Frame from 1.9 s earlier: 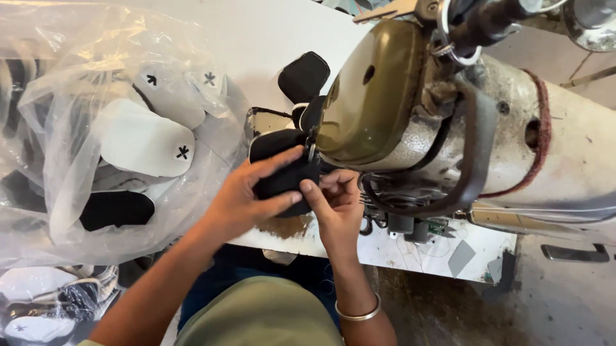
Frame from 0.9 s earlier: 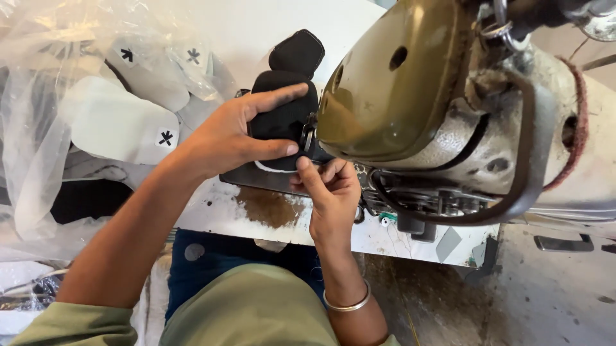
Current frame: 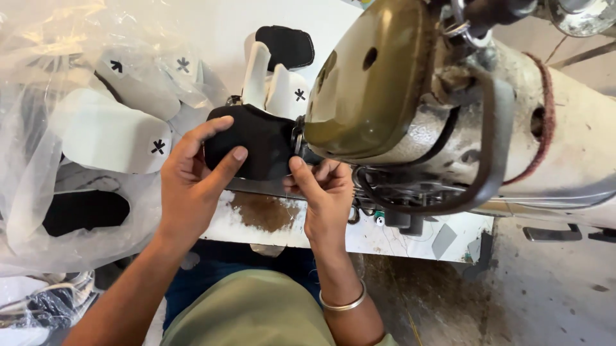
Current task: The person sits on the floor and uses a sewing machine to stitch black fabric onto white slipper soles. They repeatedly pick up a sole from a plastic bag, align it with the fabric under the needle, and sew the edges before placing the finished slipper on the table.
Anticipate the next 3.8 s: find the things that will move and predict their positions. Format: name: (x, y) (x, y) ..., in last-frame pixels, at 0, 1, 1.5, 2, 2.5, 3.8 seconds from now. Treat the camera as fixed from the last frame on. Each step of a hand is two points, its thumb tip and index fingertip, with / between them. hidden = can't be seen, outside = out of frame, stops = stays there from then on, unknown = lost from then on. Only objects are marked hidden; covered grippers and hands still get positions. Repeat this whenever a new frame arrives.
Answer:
black and white slipper piece: (250, 142) (265, 134) (274, 119) (282, 101) stops
black and white slipper piece: (116, 133) (116, 133) (116, 133) (116, 133) (185, 151) (250, 204)
left hand: (238, 153)/(228, 122) (273, 175)/(269, 152) (279, 156)/(278, 128) (186, 146)/(167, 117) (151, 200)/(150, 191) (238, 258)/(246, 214)
right hand: (300, 163)/(322, 176) (302, 160)/(320, 174) (523, 224)/(538, 242) (506, 221)/(534, 228) (257, 241)/(262, 216) (254, 286)/(273, 242)

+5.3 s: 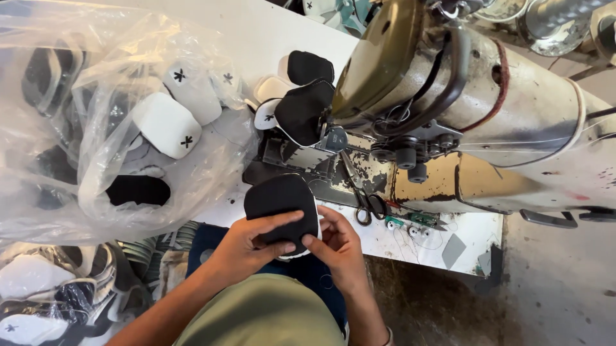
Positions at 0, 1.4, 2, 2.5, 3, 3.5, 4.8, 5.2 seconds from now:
black and white slipper piece: (282, 214) (295, 140) (284, 124) (286, 131) (290, 142) (300, 126) (305, 103) (305, 103)
black and white slipper piece: (167, 125) (167, 125) (167, 125) (167, 125) (167, 125) (167, 125) (194, 140) (271, 205)
left hand: (290, 250)/(300, 217) (299, 168)/(316, 122) (304, 148)/(296, 107) (280, 147)/(274, 124) (302, 175)/(300, 155) (316, 165)/(313, 137) (202, 163)/(153, 144) (247, 229)/(261, 211)
right hand: (308, 241)/(315, 210) (319, 170)/(334, 172) (328, 150)/(340, 165) (327, 150)/(344, 163) (323, 155)/(342, 166) (329, 154)/(345, 166) (294, 215)/(298, 202) (293, 215)/(294, 196)

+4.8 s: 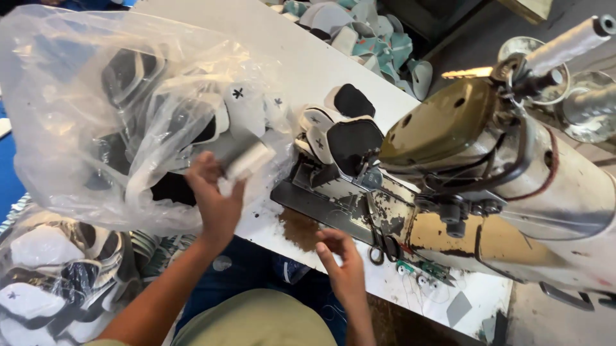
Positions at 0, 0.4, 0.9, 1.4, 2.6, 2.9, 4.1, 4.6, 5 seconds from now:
black and white slipper piece: (241, 157) (302, 231) (303, 225) (318, 240) (346, 176) (352, 159) (335, 171) (341, 180) (352, 167)
left hand: (247, 180)/(209, 155) (277, 250)/(295, 236) (293, 241)/(303, 221) (319, 268)/(333, 238) (348, 203)/(360, 163) (352, 187)/(370, 151) (326, 187)/(324, 170) (346, 213)/(350, 199) (360, 196)/(363, 176)
right hand: (322, 245)/(326, 233) (323, 245)/(326, 226) (322, 260)/(331, 240) (335, 261)/(337, 243) (360, 201)/(373, 206) (360, 196)/(372, 206) (370, 188)/(379, 206) stops

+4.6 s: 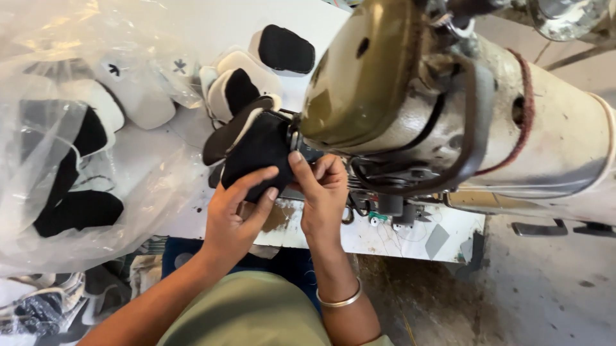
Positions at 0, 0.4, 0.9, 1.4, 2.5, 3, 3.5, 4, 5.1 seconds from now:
black and white slipper piece: (258, 154) (266, 134) (260, 103) stops
black and white slipper piece: (79, 125) (79, 125) (79, 125) outside (235, 213) (245, 235) (253, 245) (278, 220) (263, 204)
left hand: (274, 194)/(273, 176) (282, 172)/(281, 145) (262, 135)/(274, 117) (23, 173)/outside (199, 236)/(210, 201) (242, 274)/(249, 236) (253, 284)/(262, 256) (257, 249)/(261, 216) (288, 244)/(279, 194)
right hand: (298, 157)/(320, 176) (301, 159)/(318, 176) (479, 226)/(517, 237) (390, 223)/(408, 216) (267, 253)/(261, 247) (268, 259)/(269, 243) (285, 243)/(282, 229) (266, 255)/(265, 236) (292, 189)/(292, 184)

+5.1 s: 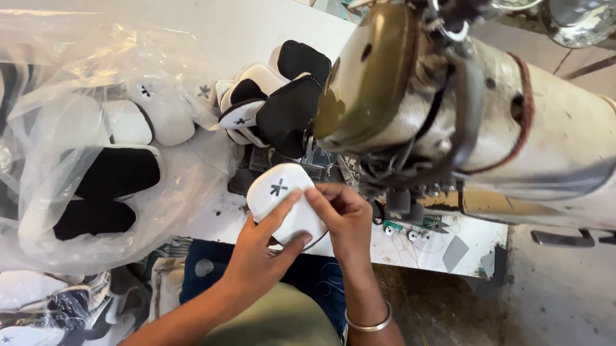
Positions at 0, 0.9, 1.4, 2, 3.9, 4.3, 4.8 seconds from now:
black and white slipper piece: (287, 207) (287, 143) (270, 135) (269, 152) (289, 123) stops
black and white slipper piece: (117, 172) (117, 172) (117, 172) (117, 172) (108, 173) (128, 175) (239, 264)
left hand: (310, 241)/(304, 193) (287, 180)/(307, 128) (293, 173)/(285, 129) (261, 175)/(254, 149) (136, 180)/(99, 152) (131, 184)/(73, 153) (225, 271)/(232, 242)
right hand: (314, 192)/(314, 187) (306, 183)/(322, 187) (314, 168)/(330, 180) (318, 163)/(335, 179) (434, 235)/(439, 237) (264, 250)/(273, 228) (280, 258)/(263, 236)

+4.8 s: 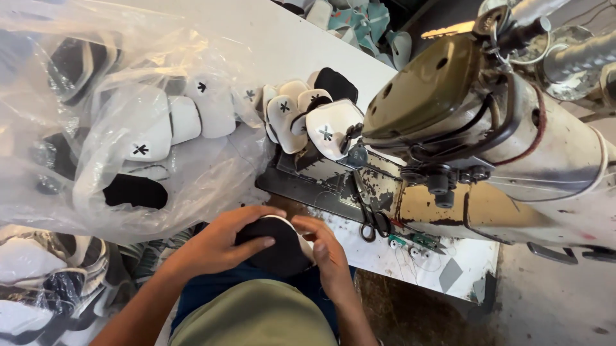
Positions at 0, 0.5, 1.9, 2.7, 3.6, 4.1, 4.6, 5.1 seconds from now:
black and white slipper piece: (274, 245) (300, 232) (326, 145) (312, 142) (320, 156) (329, 125) (331, 129) (331, 129)
black and white slipper piece: (138, 124) (138, 124) (138, 124) (138, 124) (138, 124) (138, 124) (138, 124) (252, 189)
left hand: (269, 245)/(280, 219) (305, 251)/(313, 232) (330, 173)/(342, 135) (319, 163)/(310, 140) (331, 190)/(331, 168) (332, 149)/(333, 130) (210, 160)/(188, 137) (221, 206)/(232, 188)
right hand: (319, 239)/(298, 223) (323, 239)/(323, 226) (341, 180)/(355, 187) (346, 171)/(363, 183) (351, 172)/(362, 185) (505, 227)/(533, 246) (509, 233)/(536, 247) (374, 233)/(379, 219)

